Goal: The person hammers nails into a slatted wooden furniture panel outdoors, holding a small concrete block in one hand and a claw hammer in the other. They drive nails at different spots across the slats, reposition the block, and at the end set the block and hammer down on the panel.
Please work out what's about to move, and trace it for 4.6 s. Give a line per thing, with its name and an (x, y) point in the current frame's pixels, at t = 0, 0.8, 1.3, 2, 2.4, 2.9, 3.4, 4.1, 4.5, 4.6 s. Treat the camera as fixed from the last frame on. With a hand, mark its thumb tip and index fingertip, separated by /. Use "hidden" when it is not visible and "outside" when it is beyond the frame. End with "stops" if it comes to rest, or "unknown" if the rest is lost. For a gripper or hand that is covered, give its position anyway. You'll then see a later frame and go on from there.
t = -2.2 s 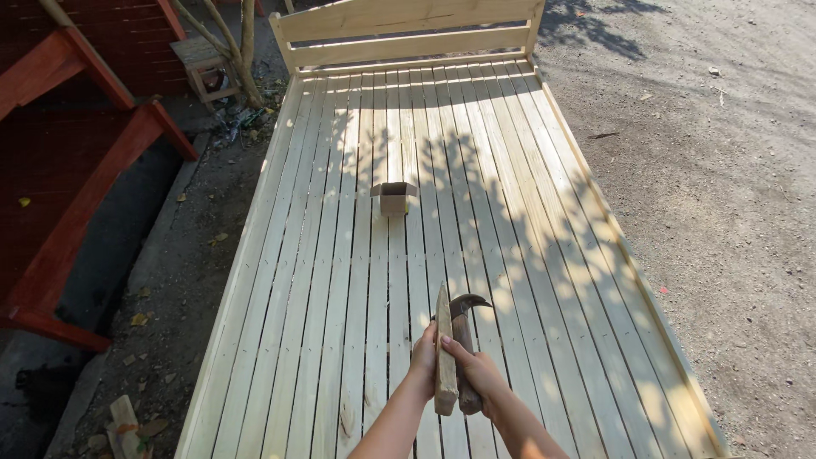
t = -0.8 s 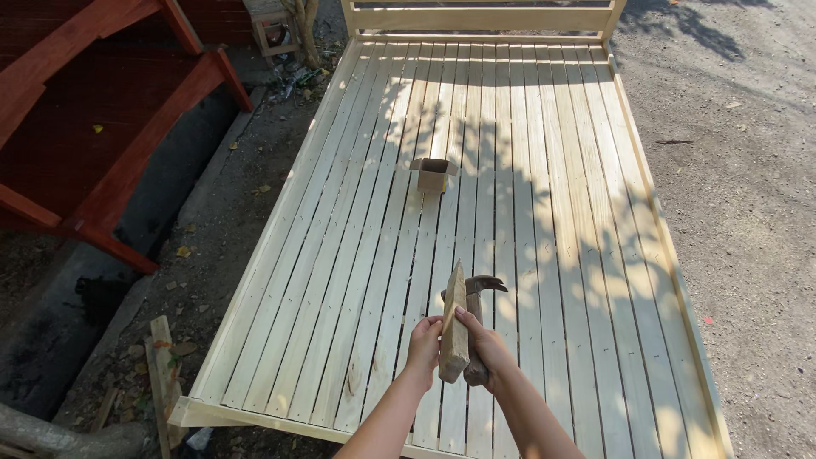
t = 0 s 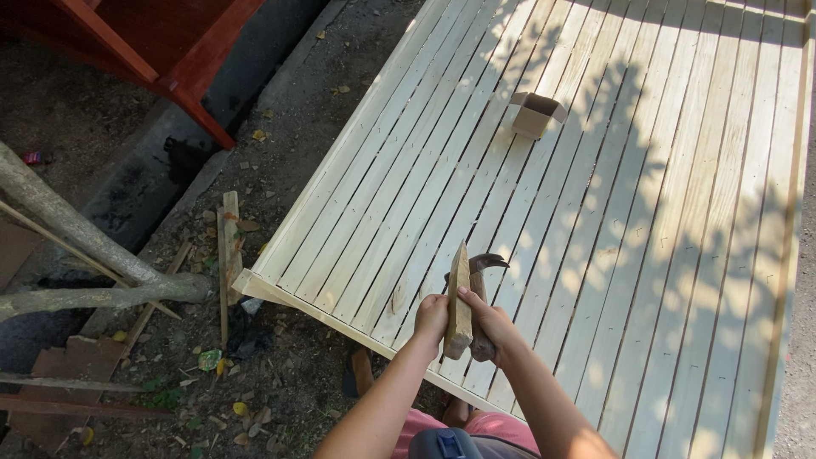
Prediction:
wedge-shaped wooden block: (459, 303) (431, 297) (403, 318) (389, 267) (383, 270) stops
claw hammer with wooden handle: (479, 297) (450, 288) (427, 315) (424, 281) (418, 286) stops
left hand: (447, 293)/(455, 296) (427, 299)/(438, 298) (432, 342)/(422, 354) (403, 344)/(378, 316) (388, 354)/(387, 351) (402, 320)/(403, 320) (410, 357)/(404, 360) (385, 305)/(408, 311) (366, 383)/(388, 394) (382, 339)/(401, 350)
right hand: (462, 288)/(459, 317) (438, 292)/(441, 319) (435, 345)/(438, 370) (430, 350)/(452, 329) (411, 357)/(420, 349) (406, 293)/(409, 292) (422, 305)/(424, 303) (468, 303)/(448, 311) (395, 356)/(372, 354) (393, 349)/(371, 346)

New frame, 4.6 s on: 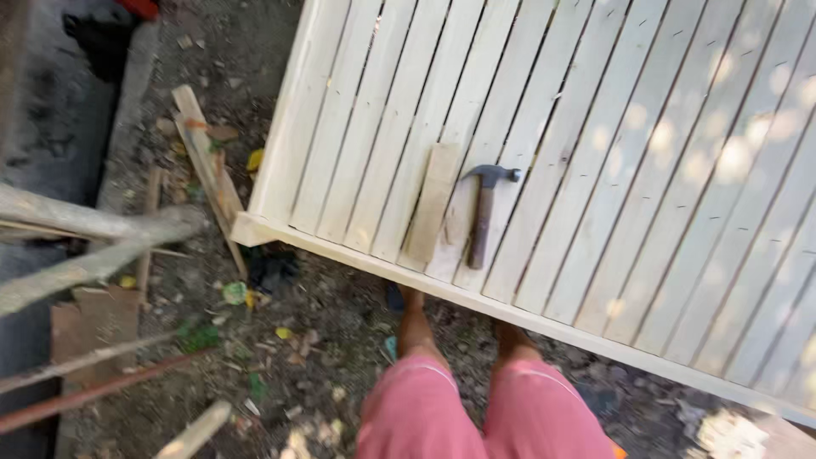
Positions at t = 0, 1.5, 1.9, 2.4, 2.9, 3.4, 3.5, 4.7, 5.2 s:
wedge-shaped wooden block: (432, 204) (446, 212) (443, 211) (406, 219) (319, 202) (261, 39) (262, 26) outside (384, 2)
claw hammer with wooden handle: (485, 213) (491, 245) (502, 235) (441, 218) (380, 168) (339, 100) (334, 90) (355, 135) (340, 108)
left hand: (478, 340)/(502, 342) (459, 236)/(424, 196) (457, 221)/(424, 185) (392, 174)/(419, 195) (289, 146)/(329, 174) (117, 23)/(194, 24) (176, 25)/(198, 7) outside outside
right hand: (532, 404)/(487, 390) (477, 243)/(509, 237) (489, 225)/(504, 227) (422, 211)/(426, 198) (341, 148)/(354, 154) (296, 49)/(302, 60) (294, 38)/(300, 50) (353, 99)/(356, 110) (334, 76)/(341, 82)

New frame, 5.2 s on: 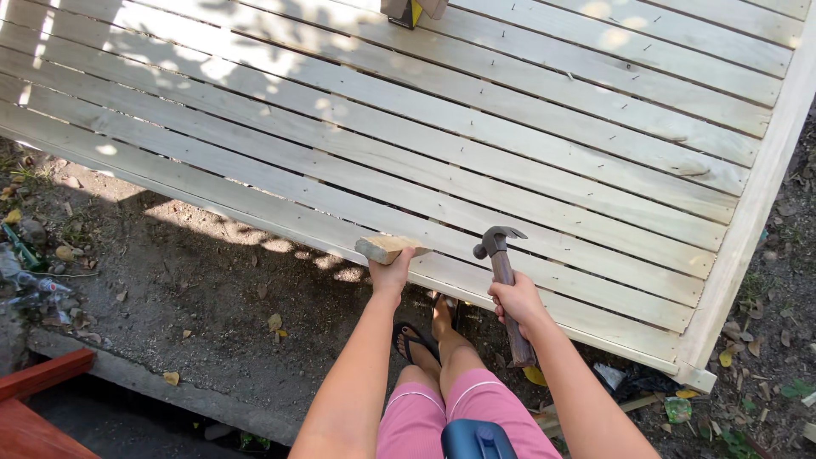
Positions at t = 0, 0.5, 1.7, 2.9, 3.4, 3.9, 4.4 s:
wedge-shaped wooden block: (388, 249) (411, 238) (443, 235) (455, 219) (461, 204) (467, 201) (468, 203)
claw hammer with wooden handle: (507, 288) (493, 273) (480, 258) (472, 302) (471, 311) (470, 312) (464, 330)
left hand: (415, 245)/(388, 236) (440, 253)/(401, 222) (446, 244)/(431, 223) (455, 227)/(444, 212) (457, 213)/(448, 201) stops
right hand: (491, 289)/(493, 284) (476, 280)/(476, 271) (467, 236)/(483, 246) (460, 308)/(467, 307) (460, 317)/(471, 314) (474, 323)/(477, 305) (461, 332)/(461, 314)

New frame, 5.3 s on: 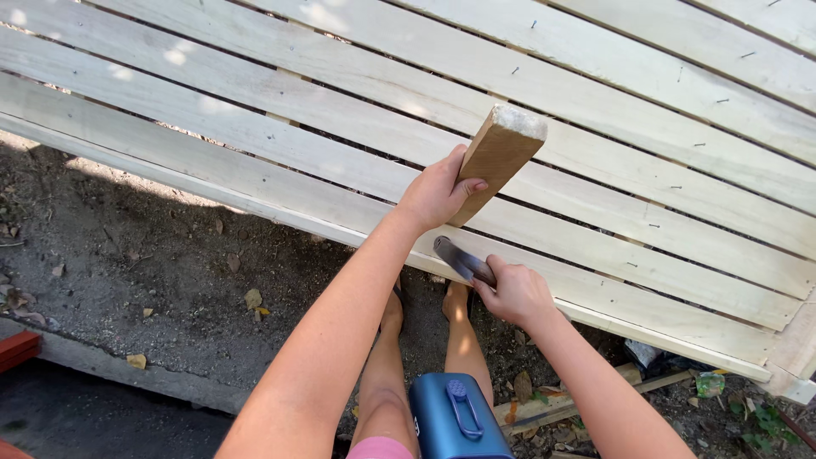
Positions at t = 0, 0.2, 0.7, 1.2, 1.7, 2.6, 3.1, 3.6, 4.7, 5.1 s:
wedge-shaped wooden block: (496, 161) (488, 184) (405, 156) (378, 161) (373, 229) (423, 177) (445, 164) (430, 165) (443, 180) (458, 170)
claw hammer with wooden handle: (479, 272) (522, 260) (479, 264) (485, 255) (512, 279) (508, 247) (512, 256) (469, 252) (472, 281) (491, 287)
left hand: (486, 180)/(475, 156) (480, 211)/(472, 184) (422, 177)/(417, 158) (393, 176)/(381, 166) (360, 225)/(358, 225) (420, 187)/(435, 170) (429, 174)/(430, 156) (426, 178)/(424, 162) (436, 187)/(438, 166) (452, 184)/(454, 155)
right hand: (480, 284)/(498, 277) (511, 275)/(520, 266) (482, 277)/(498, 271) (473, 266)/(488, 271) (492, 271)/(498, 273) (517, 227)/(498, 245) (495, 263)/(491, 255) (457, 261)/(466, 246) (463, 287)/(470, 298) (486, 273)/(478, 292)

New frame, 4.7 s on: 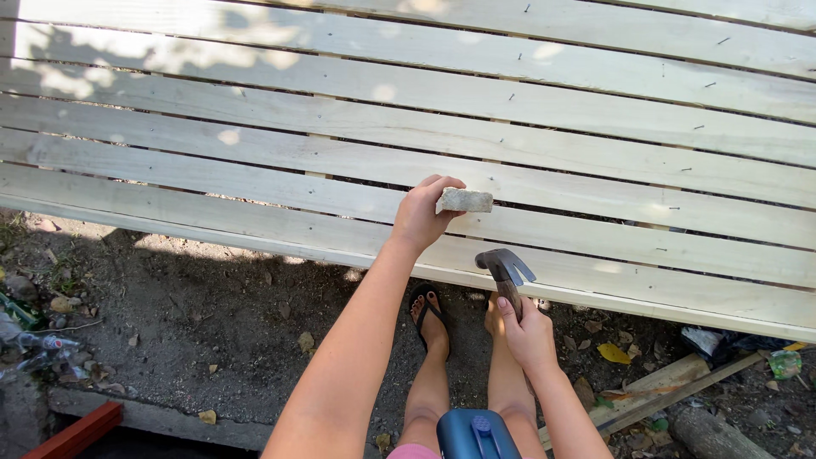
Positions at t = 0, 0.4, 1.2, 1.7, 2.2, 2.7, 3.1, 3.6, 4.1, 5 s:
wedge-shaped wooden block: (464, 201) (477, 190) (429, 238) (419, 242) (418, 243) (415, 245) (422, 238) (430, 238) (430, 236) (422, 238)
claw hammer with wooden handle: (509, 292) (529, 295) (529, 282) (443, 321) (449, 323) (488, 307) (510, 261) (496, 260) (514, 257) (519, 236)
left hand: (459, 209)/(457, 190) (474, 204)/(471, 177) (424, 243)/(431, 224) (407, 248)/(417, 226) (407, 250)/(414, 227) (401, 246)/(414, 225) (411, 242)/(419, 223) (418, 240)/(424, 222) (421, 239)/(424, 222) (425, 247)/(425, 226)
right hand: (502, 299)/(510, 309) (522, 281)/(517, 302) (521, 292)/(515, 295) (444, 348)/(458, 331) (451, 340)/(457, 316) (478, 325)/(478, 311) (494, 273)/(503, 264) (496, 273)/(504, 259) (507, 270)/(518, 266) (505, 245)/(515, 251)

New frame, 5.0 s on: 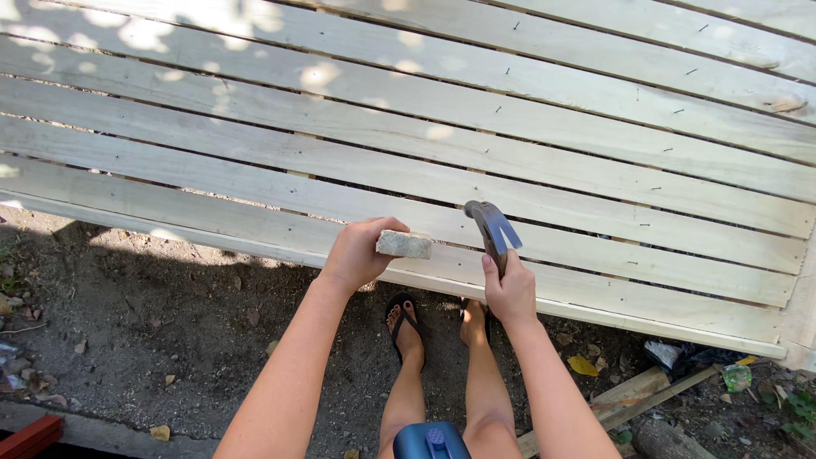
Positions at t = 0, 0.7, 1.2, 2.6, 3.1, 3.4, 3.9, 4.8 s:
wedge-shaped wooden block: (403, 245) (400, 188) (397, 194) (444, 154) (455, 161) (451, 167) (443, 170) (438, 170)
claw hammer with wooden handle: (497, 247) (474, 264) (525, 305) (547, 205) (546, 210) (528, 233) (524, 234) (508, 225)
left hand: (406, 254)/(407, 233) (408, 203)/(407, 186) (403, 206)/(398, 195) (439, 166)/(428, 143) (445, 170)/(433, 153) (443, 176)/(432, 157) (436, 177)/(428, 160) (435, 180)/(431, 163)
right hand: (484, 255)/(493, 262) (464, 249)/(468, 267) (517, 289)/(511, 312) (530, 212)/(534, 201) (531, 215)/(531, 226) (520, 222)/(517, 237) (512, 241)/(508, 243) (496, 236)/(498, 237)

